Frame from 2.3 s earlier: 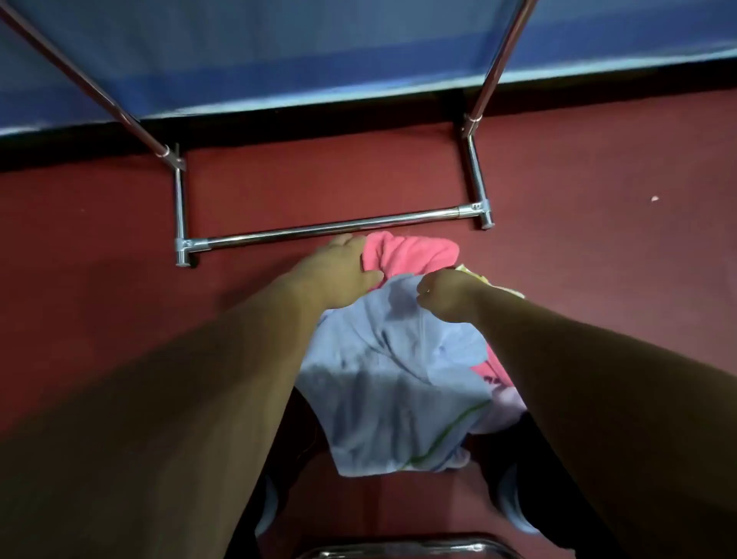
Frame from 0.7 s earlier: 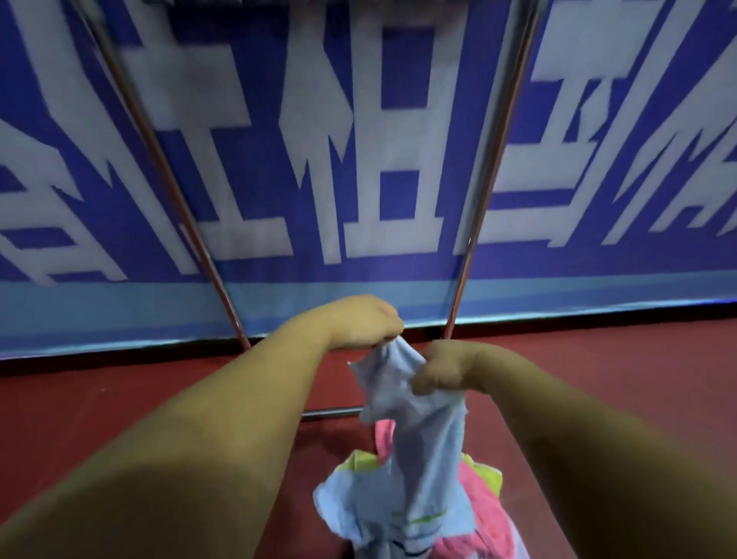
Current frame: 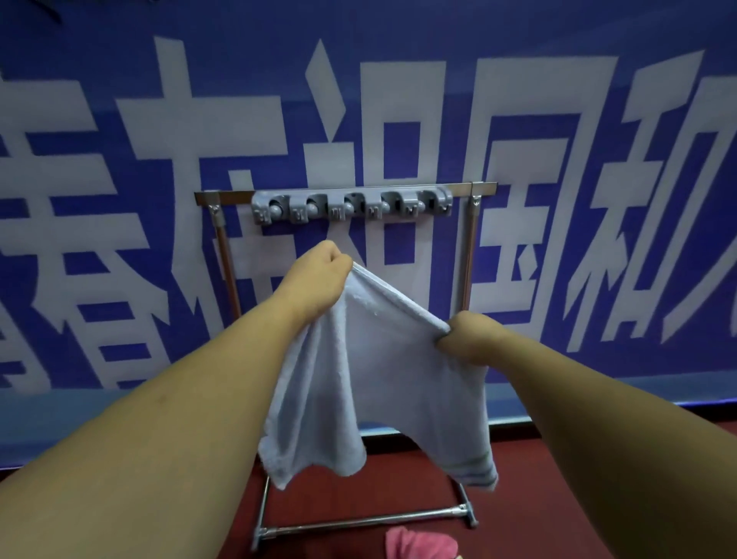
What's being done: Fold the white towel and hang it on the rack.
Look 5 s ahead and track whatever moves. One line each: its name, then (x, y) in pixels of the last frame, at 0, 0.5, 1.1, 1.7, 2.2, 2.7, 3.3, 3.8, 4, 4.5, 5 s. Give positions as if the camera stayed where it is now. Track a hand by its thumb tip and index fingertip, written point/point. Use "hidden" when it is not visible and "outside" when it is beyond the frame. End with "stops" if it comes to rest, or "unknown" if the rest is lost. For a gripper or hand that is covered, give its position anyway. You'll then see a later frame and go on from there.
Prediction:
white towel with stripes: (378, 375) (422, 419) (421, 377) (391, 366) (381, 385) (385, 396) (388, 366) (383, 370) (398, 374) (395, 345) (380, 380)
left hand: (340, 257)/(337, 269) (379, 329)/(383, 308) (431, 313)/(408, 300) (348, 237)/(348, 253) (372, 296)/(381, 279) (392, 278)/(387, 282) (364, 260)/(364, 248) (389, 268)/(382, 273) (376, 250)/(374, 249) (352, 213)/(354, 211) (339, 225)/(343, 216)
right hand: (442, 341)/(451, 344) (411, 313)/(413, 318) (419, 277)/(420, 280) (416, 322)/(426, 317) (392, 297)/(389, 294) (392, 296)/(390, 272) (415, 291)/(414, 288) (441, 260)/(443, 278) (441, 262)/(444, 277) (459, 315)/(463, 319) (467, 307)/(470, 310)

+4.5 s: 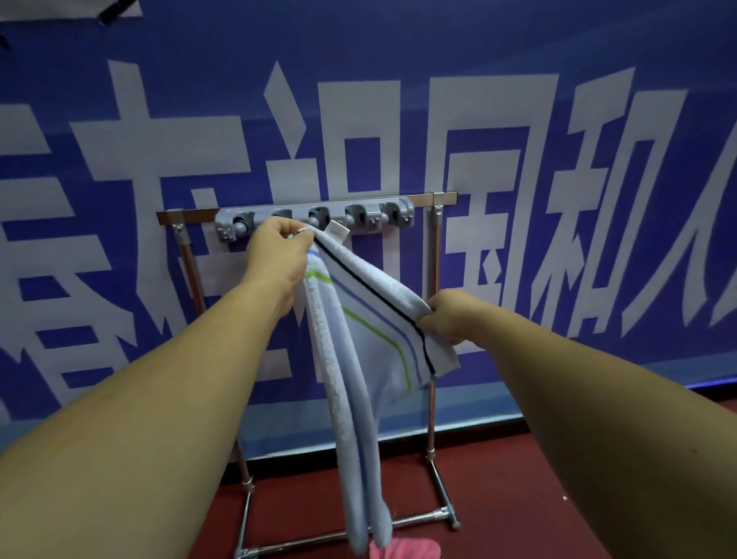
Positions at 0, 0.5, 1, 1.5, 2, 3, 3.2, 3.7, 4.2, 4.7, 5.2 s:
white towel with stripes: (357, 357) (343, 393) (359, 392) (367, 401) (355, 402) (342, 400) (331, 394) (336, 388) (354, 385) (350, 391) (356, 403)
left hand: (309, 231)/(310, 229) (297, 243)/(300, 234) (313, 271)/(312, 257) (334, 277)/(335, 273) (334, 274)/(333, 270) (327, 262)/(330, 262) (314, 259)/(317, 259) (294, 259)/(297, 260) (293, 268)/(295, 265) (295, 272)/(296, 270) (302, 287)/(301, 284)
right hand: (419, 324)/(424, 327) (427, 315)/(430, 319) (401, 279)/(393, 277) (361, 282)/(362, 284) (352, 266)/(358, 275) (380, 315)/(378, 315) (384, 315)/(390, 310) (377, 275)/(390, 282) (386, 270)/(392, 263) (383, 261)/(391, 254) (390, 276)/(388, 277)

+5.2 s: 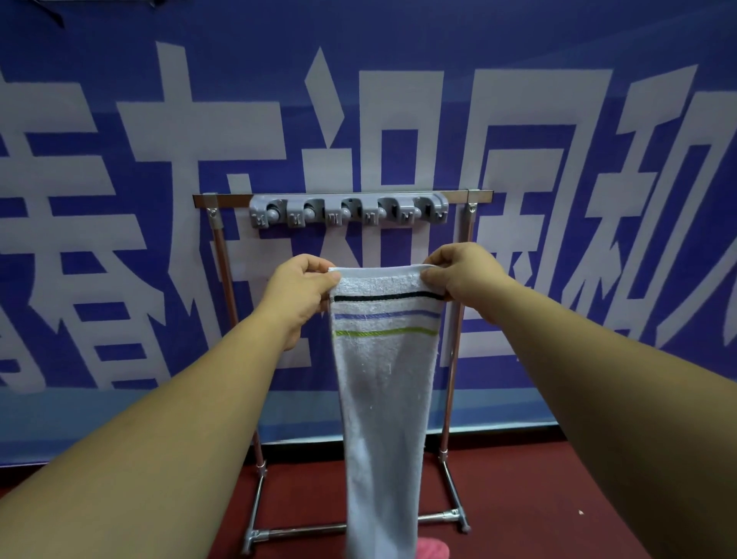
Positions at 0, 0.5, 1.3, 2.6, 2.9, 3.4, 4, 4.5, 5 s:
white towel with stripes: (383, 398) (377, 395) (363, 409) (368, 402) (372, 403) (374, 401) (370, 387) (389, 378) (388, 368)
left hand: (335, 277)/(335, 274) (338, 273)/(336, 269) (352, 276)/(348, 270) (362, 279)/(364, 273) (361, 280)/(364, 270) (362, 285)/(363, 271) (357, 276)/(343, 254) (370, 290)/(365, 280) (387, 280)/(386, 264)
right hand: (425, 272)/(423, 272) (428, 266)/(423, 259) (391, 290)/(379, 282) (367, 277)/(372, 260) (363, 275)/(374, 256) (361, 268)/(383, 262) (383, 270)/(387, 265) (383, 243)/(385, 236) (385, 253)/(382, 248)

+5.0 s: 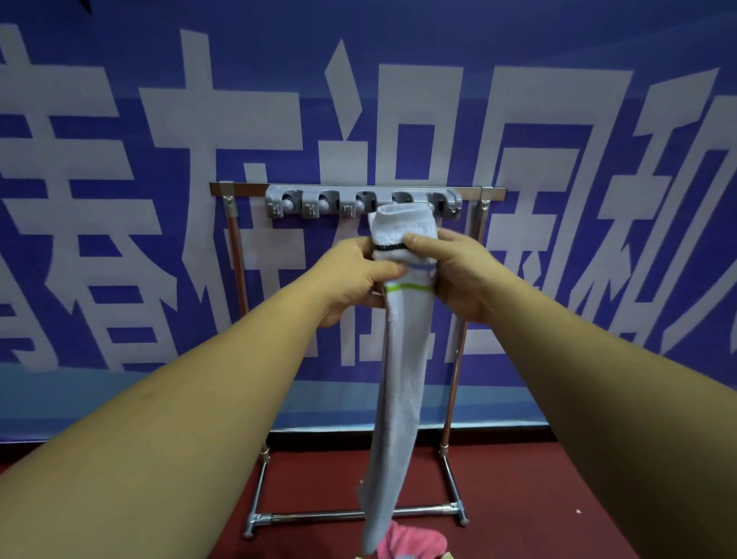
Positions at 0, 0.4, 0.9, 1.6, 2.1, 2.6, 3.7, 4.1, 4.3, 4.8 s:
white towel with stripes: (402, 357) (387, 352) (414, 346) (396, 366) (382, 310) (379, 308) (365, 293) (354, 293) (355, 309) (363, 351)
left hand: (404, 272)/(403, 256) (380, 226)/(383, 230) (416, 326)/(415, 316) (408, 291)/(407, 282) (364, 258)/(368, 246) (378, 257)/(376, 239) (358, 222)/(354, 214) (364, 251)/(358, 223) (367, 272)/(374, 244) (315, 256)/(311, 282)
right hand: (403, 245)/(400, 240) (387, 291)/(381, 286) (412, 235)/(411, 227) (413, 229)/(410, 263) (374, 337)/(371, 327) (374, 346)/(372, 336) (367, 366)/(370, 361) (378, 274)/(369, 294) (380, 249)/(372, 258) (355, 268)/(349, 275)

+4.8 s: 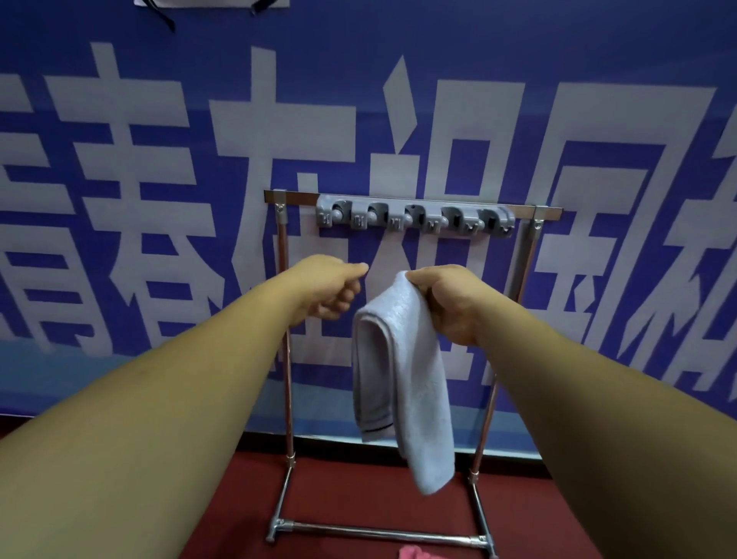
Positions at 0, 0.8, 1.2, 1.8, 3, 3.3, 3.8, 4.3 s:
white towel with stripes: (409, 369) (368, 327) (335, 307) (334, 267) (313, 298) (319, 289) (326, 297) (336, 352)
left hand: (367, 268)/(361, 294) (346, 260)/(354, 272) (325, 230)/(326, 229) (314, 214)/(317, 216) (306, 221)/(323, 203) (304, 251)/(311, 247) (316, 278)/(307, 261) (392, 297)/(371, 246)
right hand: (406, 283)/(398, 289) (375, 277)/(367, 286) (338, 242)/(331, 246) (340, 206)/(327, 209) (333, 238)/(322, 221) (325, 256)/(314, 248) (337, 284)/(340, 271) (396, 301)/(420, 265)

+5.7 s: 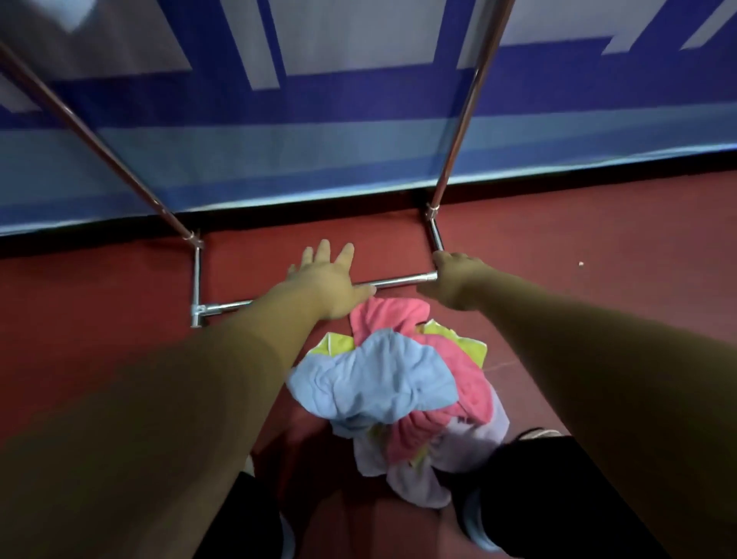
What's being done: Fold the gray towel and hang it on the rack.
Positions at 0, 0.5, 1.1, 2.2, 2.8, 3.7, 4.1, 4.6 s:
plain gray-blue towel: (374, 380) (374, 380) (388, 373) (340, 319) hidden hidden hidden hidden
left hand: (374, 285)/(347, 240) (381, 341)/(369, 310) (380, 346)/(385, 332) (315, 263)/(296, 280) unknown
right hand: (413, 287)/(438, 267) (414, 349)/(416, 343) (411, 366)/(420, 363) (393, 261)/(410, 259) unknown

